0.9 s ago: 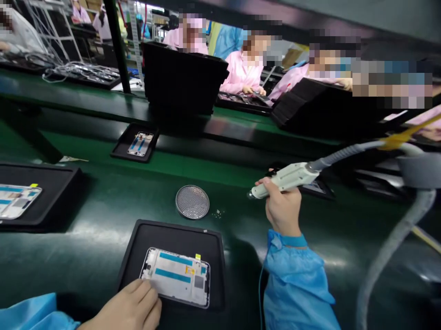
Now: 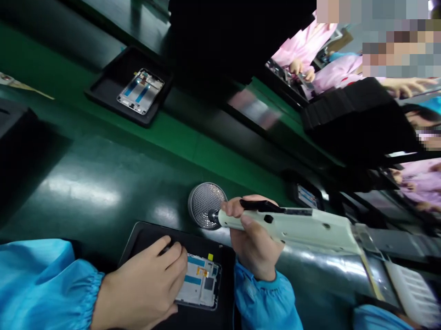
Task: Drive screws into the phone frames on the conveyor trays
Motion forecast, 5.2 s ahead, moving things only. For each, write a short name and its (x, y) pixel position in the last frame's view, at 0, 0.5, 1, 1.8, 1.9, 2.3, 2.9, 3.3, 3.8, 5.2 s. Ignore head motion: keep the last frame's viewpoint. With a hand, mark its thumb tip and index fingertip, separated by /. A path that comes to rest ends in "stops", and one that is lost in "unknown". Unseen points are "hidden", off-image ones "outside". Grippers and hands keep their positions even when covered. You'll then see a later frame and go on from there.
white electric screwdriver: (293, 227) (284, 225) (338, 262) (295, 311) (294, 309) (291, 316) (382, 316) outside outside (410, 286)
phone frame with blue strips: (189, 279) (186, 279) (189, 280) (186, 277) (185, 277) (185, 276) (194, 286) outside outside outside
left hand: (183, 307)/(187, 263) (183, 306)/(184, 268) (181, 305)/(185, 264) (181, 301)/(184, 263) (181, 301)/(185, 263) (181, 300)/(184, 264) (181, 294)/(196, 272) outside/(204, 329) outside outside
right hand: (243, 213)/(250, 200) (238, 213)/(243, 200) (274, 239)/(277, 217) (237, 277)/(239, 252) (237, 278)/(239, 253) (229, 279)/(230, 261) (285, 265)/(294, 245) (346, 258)/(366, 252) (348, 261)/(357, 247) (331, 256)/(339, 240)

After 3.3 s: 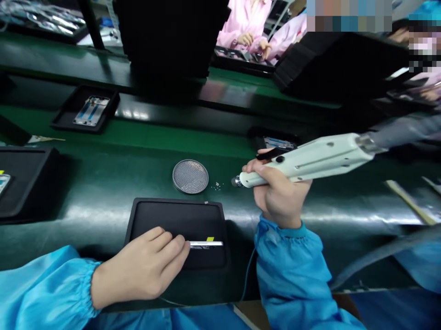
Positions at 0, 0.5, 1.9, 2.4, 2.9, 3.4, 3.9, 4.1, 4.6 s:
white electric screwdriver: (307, 160) (314, 164) (300, 164) (303, 164) (299, 163) (324, 157) (359, 153) (333, 151) (315, 149)
black tray: (177, 234) (177, 234) (177, 234) (177, 234) (177, 234) (173, 233) (173, 172) (166, 117) (158, 126)
phone frame with blue strips: (189, 244) (186, 250) (186, 249) (187, 250) (183, 235) (174, 226) (173, 160) (166, 112) (158, 122)
left hand: (174, 257)/(188, 246) (181, 269)/(197, 255) (185, 265)/(206, 252) (188, 264)/(208, 252) (181, 237)/(198, 228) (168, 201)/(172, 200) (161, 142)/(161, 142) (158, 114)/(152, 109) (207, 140)/(206, 133)
right hand: (255, 163)/(266, 154) (259, 166)/(263, 155) (253, 168)/(255, 156) (252, 168)/(254, 156) (254, 167)/(257, 155) (274, 158)/(282, 149) (310, 146)/(322, 145) (295, 146)/(303, 146) (288, 145)/(288, 149)

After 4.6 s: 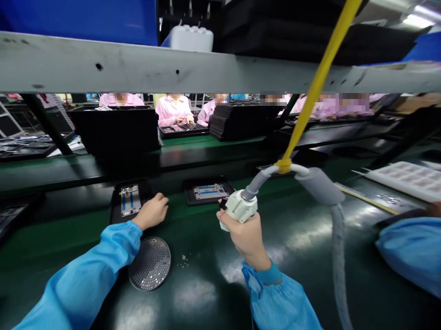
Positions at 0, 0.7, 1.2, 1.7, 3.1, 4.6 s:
white electric screwdriver: (238, 207) (254, 200) (275, 201) (208, 239) (154, 257) (161, 314)
black tray: (209, 191) (194, 198) outside outside outside outside
phone frame with blue strips: (210, 192) (196, 199) outside outside outside outside
left hand: (168, 208)/(167, 202) (179, 214)/(177, 207) outside outside outside outside
right hand: (217, 209)/(222, 211) (233, 204)/(236, 206) (241, 205)/(248, 201) (183, 243)/(190, 230) (137, 266)/(142, 254) (155, 316)/(150, 294)

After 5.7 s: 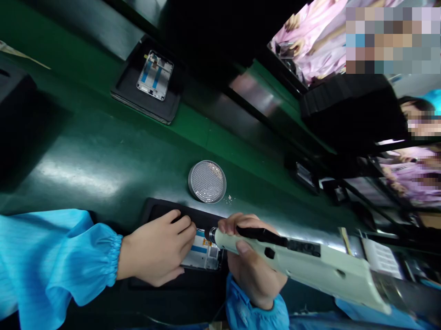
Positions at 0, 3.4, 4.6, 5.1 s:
white electric screwdriver: (293, 259) hidden (426, 234) (387, 214)
black tray: (181, 246) (181, 246) (183, 242) (210, 108)
phone frame with blue strips: (193, 248) hidden (178, 244) (211, 114)
left hand: (187, 269)/(191, 235) (302, 201)/(331, 174) (170, 222)/(172, 220) (204, 86)/(195, 80)

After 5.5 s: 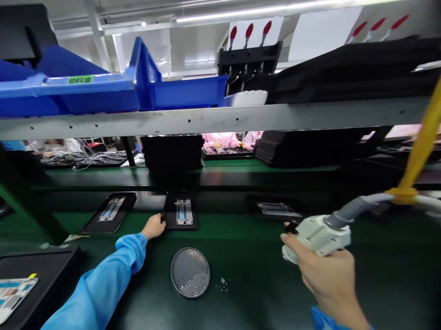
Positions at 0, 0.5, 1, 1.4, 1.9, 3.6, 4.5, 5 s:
white electric screwdriver: (289, 239) (272, 234) (267, 237) (229, 246) (224, 248) hidden (267, 241) (276, 236)
black tray: (181, 211) (145, 208) stops
phone frame with blue strips: (184, 212) (153, 215) stops
black tray: (277, 209) (277, 209) (277, 209) (277, 209) (277, 209) (277, 209) (277, 209) (235, 208)
phone frame with blue strips: (278, 210) (278, 210) (278, 210) (278, 210) (278, 210) (278, 210) (278, 210) (234, 208)
round perforated screw dish: (190, 272) (190, 272) (195, 274) (196, 278) (197, 280) hidden (193, 278) (193, 278)
left hand: (167, 221)/(164, 217) (187, 231)/(184, 229) (184, 307)/(183, 281) (182, 297)/(181, 292) (183, 298)/(181, 290) (179, 275)/(175, 254) (222, 235)/(219, 225) (230, 225)/(226, 217)

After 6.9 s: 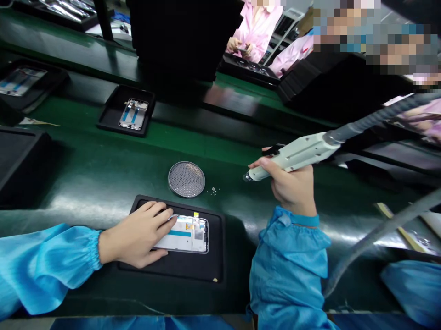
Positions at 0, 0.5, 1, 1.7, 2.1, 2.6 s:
white electric screwdriver: (293, 156) (262, 190) (223, 195) (221, 197) (220, 199) (308, 185)
phone frame with blue strips: (178, 233) (172, 225) (175, 226) (174, 228) (175, 228) (178, 223)
left hand: (168, 248)/(177, 220) (178, 244)/(180, 219) (179, 248)/(179, 221) (180, 248)/(179, 222) (180, 248)/(180, 222) (176, 235)/(183, 220)
right hand: (258, 159)/(262, 155) (223, 188)/(227, 175) (197, 196)/(195, 185) (193, 198)/(194, 191) (194, 198)/(193, 192) (258, 176)/(264, 165)

